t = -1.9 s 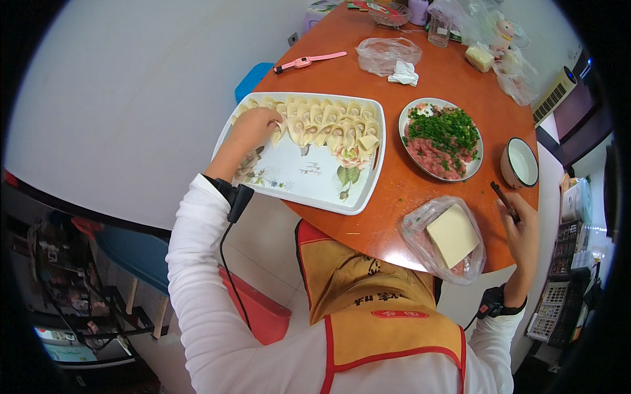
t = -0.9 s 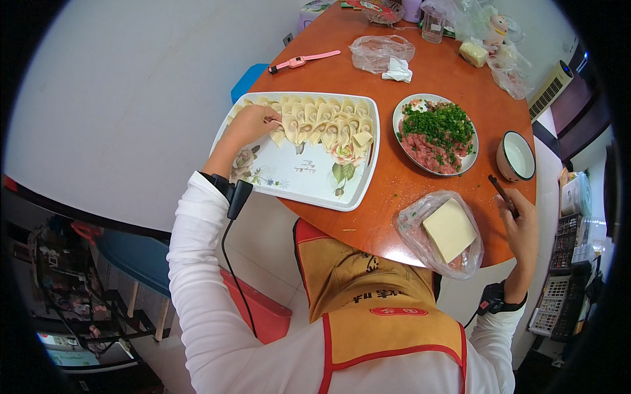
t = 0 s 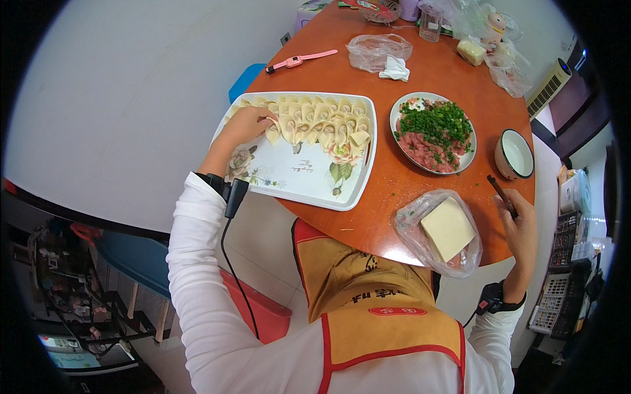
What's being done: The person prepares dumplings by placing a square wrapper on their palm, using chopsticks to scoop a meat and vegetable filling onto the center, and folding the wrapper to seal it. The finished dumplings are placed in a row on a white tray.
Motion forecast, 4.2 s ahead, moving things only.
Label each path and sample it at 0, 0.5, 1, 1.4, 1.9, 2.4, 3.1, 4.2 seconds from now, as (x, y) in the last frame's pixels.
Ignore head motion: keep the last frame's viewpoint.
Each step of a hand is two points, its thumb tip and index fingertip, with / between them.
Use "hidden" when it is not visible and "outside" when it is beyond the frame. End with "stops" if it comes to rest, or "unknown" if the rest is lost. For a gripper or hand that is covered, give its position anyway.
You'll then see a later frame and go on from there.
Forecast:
dark wooden chopsticks: (503, 196) (496, 195) (489, 193) (495, 196) (494, 200) (495, 204) (496, 202) (478, 217)
left hand: (270, 122)/(273, 120) (269, 124)/(271, 125) (272, 121)/(275, 119) (271, 126)/(274, 117) (267, 125)/(271, 117) (266, 124)/(270, 120) (268, 128)/(274, 118) (406, 168)/(414, 154)
right hand: (502, 206)/(501, 201) (496, 204)/(496, 195) (491, 202)/(490, 192) (496, 206)/(495, 197) (493, 206)/(493, 198) (491, 208)/(493, 203) (494, 210)/(496, 205) (476, 223)/(475, 213)

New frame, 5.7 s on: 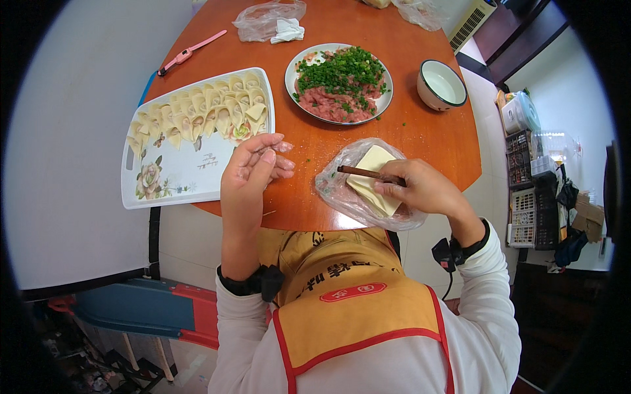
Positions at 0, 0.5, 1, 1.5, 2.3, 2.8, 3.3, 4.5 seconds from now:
dark wooden chopsticks: (386, 177) (457, 125) (485, 72) (435, 72) (435, 68) (436, 102) (416, 177) (402, 167)
square dumpling wrapper: (376, 179) (416, 146) (351, 160) (322, 161) (321, 161) (322, 133) (317, 125) (351, 140)
left hand: (268, 153)/(275, 137) (333, 166)/(348, 152) (328, 148)/(353, 136) (300, 149)/(325, 137) (299, 148)/(323, 136) (287, 118)/(324, 105) (283, 107)/(322, 96) (344, 139)/(369, 112)
right hand: (381, 187)/(381, 182) (434, 126)/(433, 131) (478, 44)/(453, 53) (410, 67)/(412, 75) (434, 52)/(432, 61) (436, 94)/(429, 98) (404, 186)/(412, 177) (403, 153)/(388, 147)

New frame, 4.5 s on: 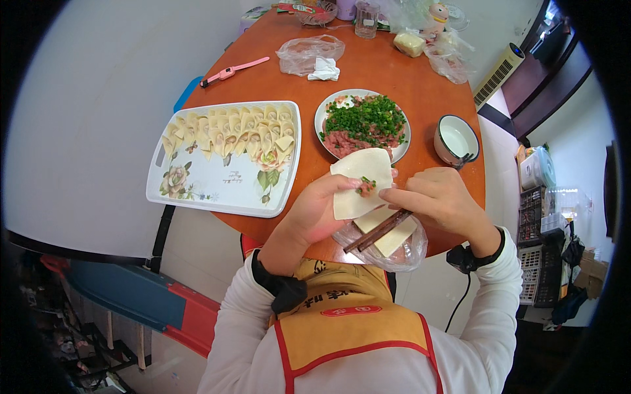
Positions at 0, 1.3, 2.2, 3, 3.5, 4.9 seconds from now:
dark wooden chopsticks: (402, 214) (495, 150) (455, 157) (419, 148) (411, 146) (442, 152)
square dumpling wrapper: (362, 183) (394, 183) (383, 159) (376, 111) (381, 129) (151, 150)
left hand: (355, 182)/(382, 161) (395, 175)/(410, 174) (388, 150)/(398, 144) (369, 98)/(372, 80) (391, 143)/(394, 120) (168, 149)/(171, 136)
right hand: (406, 201)/(392, 195) (474, 143)/(480, 140) (448, 158)/(449, 148) (407, 132)/(412, 117) (410, 141)/(409, 121) (439, 157)/(435, 148)

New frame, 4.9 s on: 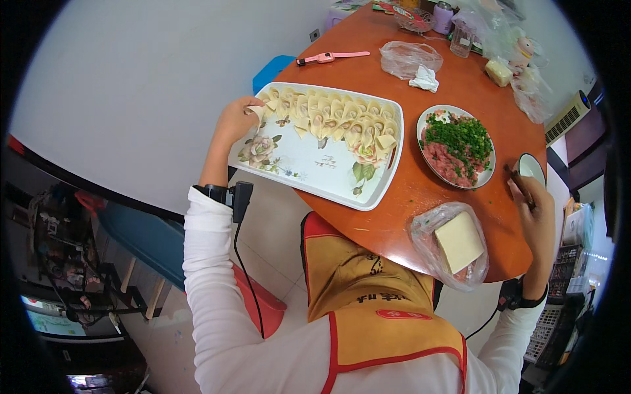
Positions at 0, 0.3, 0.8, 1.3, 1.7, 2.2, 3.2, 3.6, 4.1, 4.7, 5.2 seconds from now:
dark wooden chopsticks: (522, 188) (523, 201) (521, 204) (515, 210) (473, 258) (471, 255) (492, 220) (493, 215) (534, 159) (527, 165) (528, 164)
square dumpling wrapper: (256, 111) (267, 113) (270, 113) (265, 114) stops
square dumpling wrapper: (459, 241) (459, 241) (459, 241) (459, 241) (459, 241) (459, 241) (466, 228) (463, 223) (427, 200) (439, 134) (434, 140)
left hand: (257, 116)/(262, 105) (263, 115)/(268, 111) (269, 110)/(273, 104) (261, 114)/(268, 104) (266, 102)/(269, 89) (345, 143)/(351, 131) (401, 193)/(414, 186) (454, 197)/(473, 210) (415, 188)/(434, 182) (420, 115)/(441, 113) (415, 121)/(434, 118)
right hand: (518, 192)/(517, 183) (520, 206)/(519, 199) (517, 209)/(516, 202) (513, 219)/(513, 206) (460, 271)/(463, 253) (458, 272)/(462, 253) (479, 226)/(480, 236) (478, 220)/(473, 209) (531, 139)/(518, 157) (512, 145)/(508, 158) (518, 145)/(514, 159)

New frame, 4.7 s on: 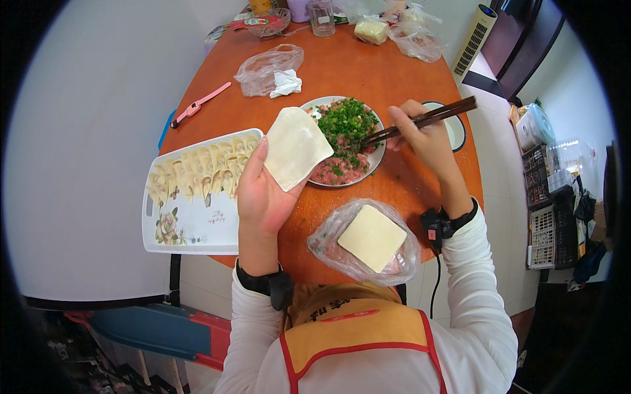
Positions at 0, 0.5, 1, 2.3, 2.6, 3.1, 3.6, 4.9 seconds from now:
dark wooden chopsticks: (420, 121) (423, 119) (424, 116) (376, 194) (386, 179) (410, 157) (417, 157) (427, 202)
square dumpling wrapper: (295, 147) (296, 152) (295, 153) (295, 151) (304, 153) (305, 154) (306, 155) (308, 162)
left hand: (261, 142)/(289, 124) (263, 148)/(288, 129) (265, 147)/(289, 130) (266, 148)/(299, 129) (279, 150)/(300, 134) unknown
right hand: (390, 111)/(394, 125) (401, 104)/(404, 120) (430, 90)/(423, 108) (366, 216)/(367, 191) (385, 202)/(384, 184) (423, 149)/(406, 143) (436, 158)/(427, 144) (411, 208)/(421, 194)

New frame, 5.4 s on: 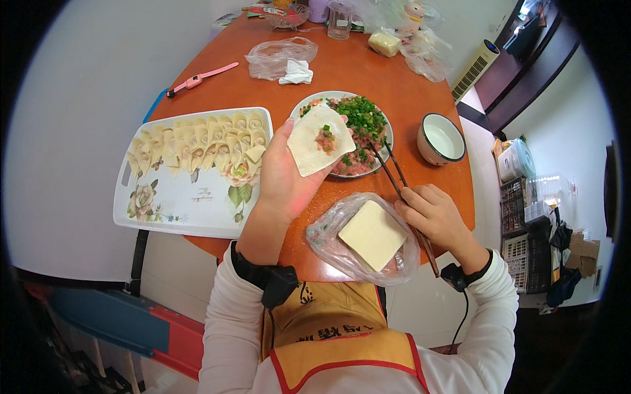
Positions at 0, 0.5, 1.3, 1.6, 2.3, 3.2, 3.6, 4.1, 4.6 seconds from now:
dark wooden chopsticks: (408, 205) (454, 212) (378, 157) (384, 143) (383, 122) (480, 141) (424, 144) (412, 136) (370, 132)
square dumpling wrapper: (320, 140) (326, 143) (359, 168) (367, 168) (363, 173) (346, 154) (339, 152) (325, 132) (304, 126)
left hand: (291, 120)/(324, 112) (299, 121)/(334, 115) (376, 176)/(387, 163) (374, 171)/(388, 169) (372, 172)/(383, 171) (354, 146)/(365, 143) (348, 143)/(358, 139) (327, 124)/(342, 115) (284, 114)/(288, 88)
right hand: (409, 217)/(403, 206) (433, 221)/(441, 202) (375, 166)/(372, 151) (369, 163)/(362, 143) (375, 135)/(373, 126) (473, 145)/(477, 142) (408, 148)/(416, 144) (385, 146)/(390, 135) (344, 136)/(357, 123)

